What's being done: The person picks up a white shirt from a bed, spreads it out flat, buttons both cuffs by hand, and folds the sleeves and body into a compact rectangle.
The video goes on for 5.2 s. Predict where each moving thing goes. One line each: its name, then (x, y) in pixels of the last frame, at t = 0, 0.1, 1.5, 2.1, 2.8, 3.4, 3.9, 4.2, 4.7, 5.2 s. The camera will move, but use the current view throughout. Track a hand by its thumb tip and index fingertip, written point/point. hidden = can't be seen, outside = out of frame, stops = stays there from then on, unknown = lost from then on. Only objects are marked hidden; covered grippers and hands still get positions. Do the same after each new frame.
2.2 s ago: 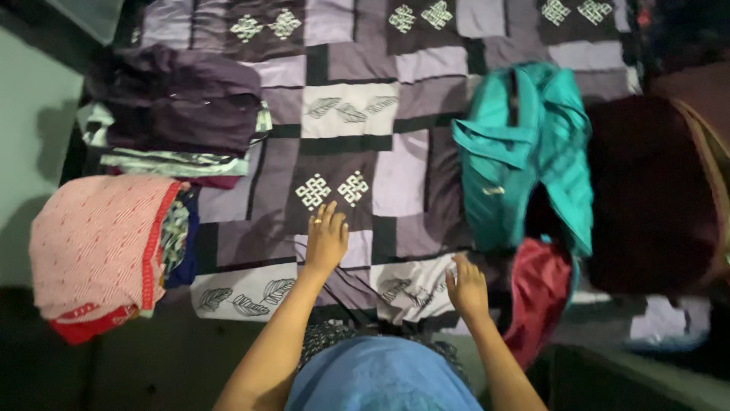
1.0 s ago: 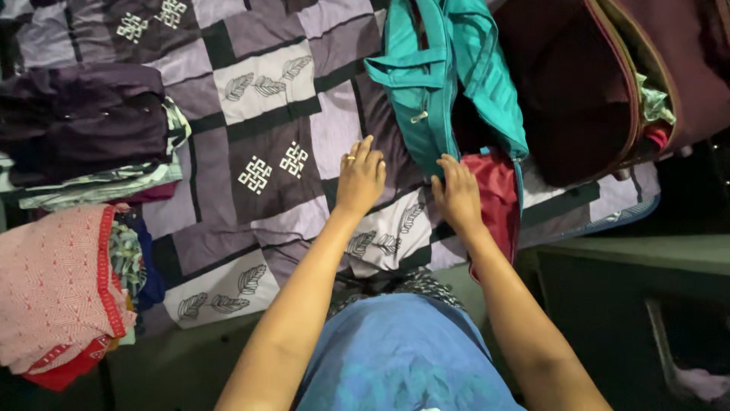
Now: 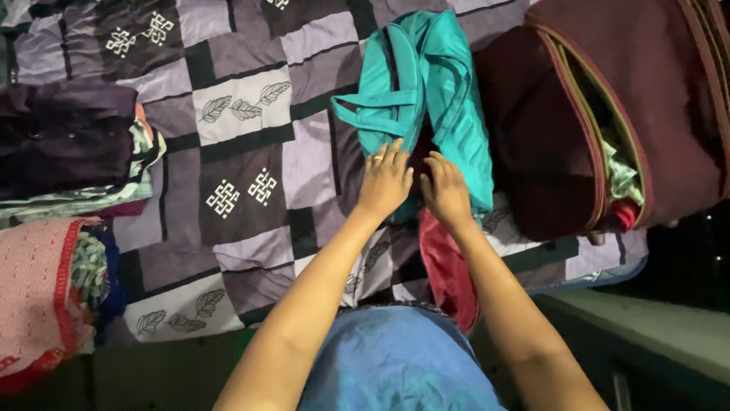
white shirt: hidden hidden (415, 97) (431, 122) (316, 152) (317, 178) (272, 228) (256, 252) (261, 248) (281, 248)
teal bag with red lining: (422, 114) (426, 104) (423, 109) (422, 97) (440, 121) stops
left hand: (411, 171)/(404, 152) (418, 165)/(411, 137) (380, 135)/(366, 116) (381, 125)/(371, 106) (318, 127)/(340, 115) (310, 154)/(326, 148) (272, 162)/(259, 134) (277, 196)/(271, 150) (260, 176)/(248, 166) (281, 172)/(275, 139)
right hand: (423, 176)/(429, 159) (428, 165)/(428, 150) (420, 101)/(413, 99) (437, 138)/(440, 125) (342, 221)/(342, 199) (361, 146)/(352, 137) (290, 162)/(253, 131) (269, 178)/(209, 161) (269, 158)/(261, 153) (283, 173)/(262, 137)

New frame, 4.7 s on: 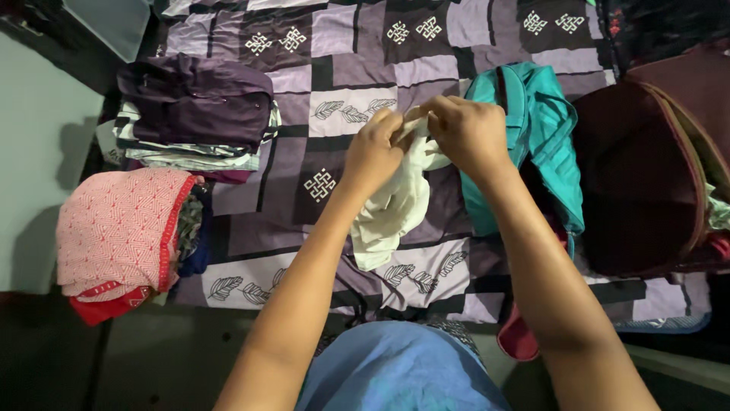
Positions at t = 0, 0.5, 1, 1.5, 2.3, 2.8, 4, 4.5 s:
white shirt: (395, 194) (414, 195) (436, 172) (403, 116) (368, 130) (360, 131) (359, 146) (359, 163)
left hand: (405, 138)/(400, 128) (425, 137)/(428, 109) (390, 105)/(384, 93) (315, 52)/(306, 51) (300, 56)/(306, 54) (308, 61)/(311, 64) (362, 99)/(340, 59) (363, 138)/(357, 125)
right hand: (430, 116)/(427, 111) (444, 126)/(440, 94) (483, 84)/(472, 54) (481, 25)/(492, 23) (415, 98)/(411, 107) (401, 112)/(401, 110) (365, 118)/(370, 119) (362, 123)/(361, 121)

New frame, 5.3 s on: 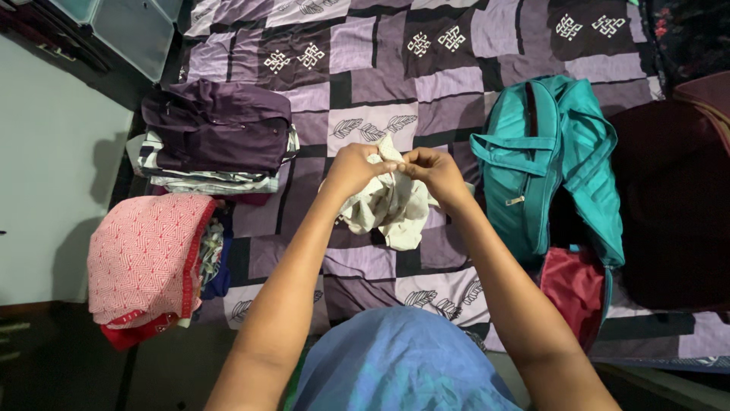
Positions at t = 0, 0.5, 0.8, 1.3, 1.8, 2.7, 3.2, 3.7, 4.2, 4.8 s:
white shirt: (390, 200) (389, 201) (389, 206) (391, 207) (394, 210) (388, 211) (390, 214) (398, 217) (398, 213) (394, 209)
left hand: (395, 168)/(388, 159) (375, 155)/(365, 162) (371, 150)/(377, 166) (383, 159)/(379, 172) (383, 191)/(378, 173) (386, 186)/(380, 168) (388, 175)/(386, 165) (394, 182)/(395, 172) (406, 170)/(395, 172) (398, 181)/(391, 169)
right hand: (401, 166)/(399, 165) (399, 172)/(401, 172) (390, 176)/(390, 178) (392, 184)/(391, 184) (395, 186)/(394, 183) (394, 190)/(393, 178) (396, 188)/(397, 181) (404, 188)/(403, 182) (411, 183)/(409, 182) (411, 194)/(401, 182)

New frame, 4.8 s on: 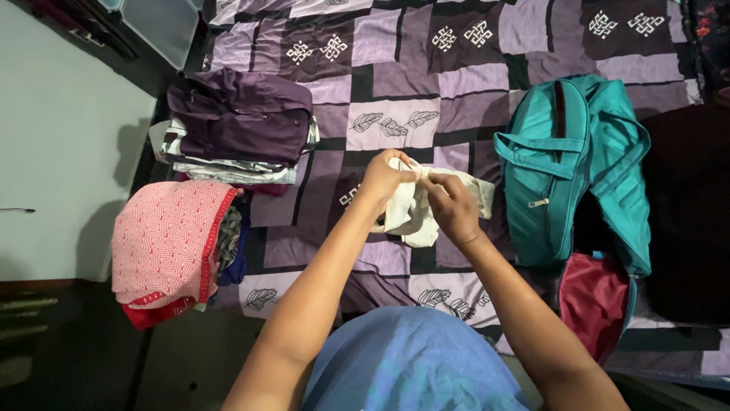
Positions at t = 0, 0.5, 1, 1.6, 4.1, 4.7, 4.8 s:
white shirt: (413, 205) (417, 191) (427, 165) (409, 135) (390, 138) (383, 179) (380, 182)
left hand: (417, 177)/(411, 165) (423, 148)/(425, 133) (432, 94)/(437, 80) (411, 39)/(413, 24) (370, 20)/(360, 7) (400, 207)/(403, 199) (398, 213)/(404, 205)
right hand: (431, 191)/(422, 178) (438, 178)/(443, 167) (450, 165)/(463, 158) (440, 176)/(443, 167) (412, 204)/(429, 207) (409, 196)/(403, 190) (411, 197)/(404, 187)

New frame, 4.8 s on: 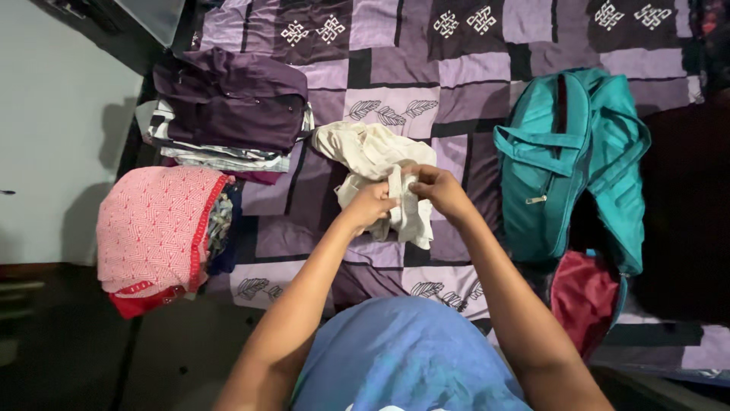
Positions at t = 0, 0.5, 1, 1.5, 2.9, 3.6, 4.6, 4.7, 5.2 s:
left hand: (399, 203)/(405, 196) (399, 206)/(401, 200) (403, 203)/(407, 203) (400, 204)/(395, 205) (398, 215)/(402, 207) (403, 216)/(405, 211) stops
right hand: (412, 187)/(406, 177) (418, 203)/(419, 188) (420, 211)/(412, 206) (411, 207)/(408, 208) (419, 215)/(416, 204) (410, 220)/(410, 218) (422, 221)/(418, 221) stops

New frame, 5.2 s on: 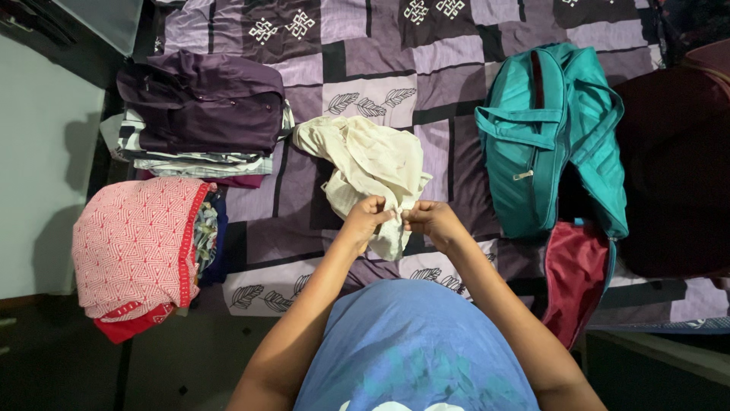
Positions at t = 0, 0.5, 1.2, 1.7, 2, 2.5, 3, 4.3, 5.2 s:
white shirt: (371, 174) (370, 174) (370, 173) (370, 178) (370, 178) (369, 176) (367, 172) (369, 196) (401, 209)
left hand: (393, 213)/(395, 205) (397, 210)/(395, 205) (391, 211)/(393, 212) (387, 217)/(390, 217) (388, 211)/(394, 214) (386, 213)/(390, 215) (393, 211)/(395, 209) (354, 197)/(357, 192) (381, 215)/(359, 203)
right hand: (408, 212)/(408, 216) (406, 211)/(409, 215) (400, 215)/(402, 208) (400, 224)/(404, 220) (401, 226)/(405, 221) (397, 231)/(391, 223) (402, 210)/(406, 204) (417, 247)/(401, 246) (421, 186)/(414, 166)

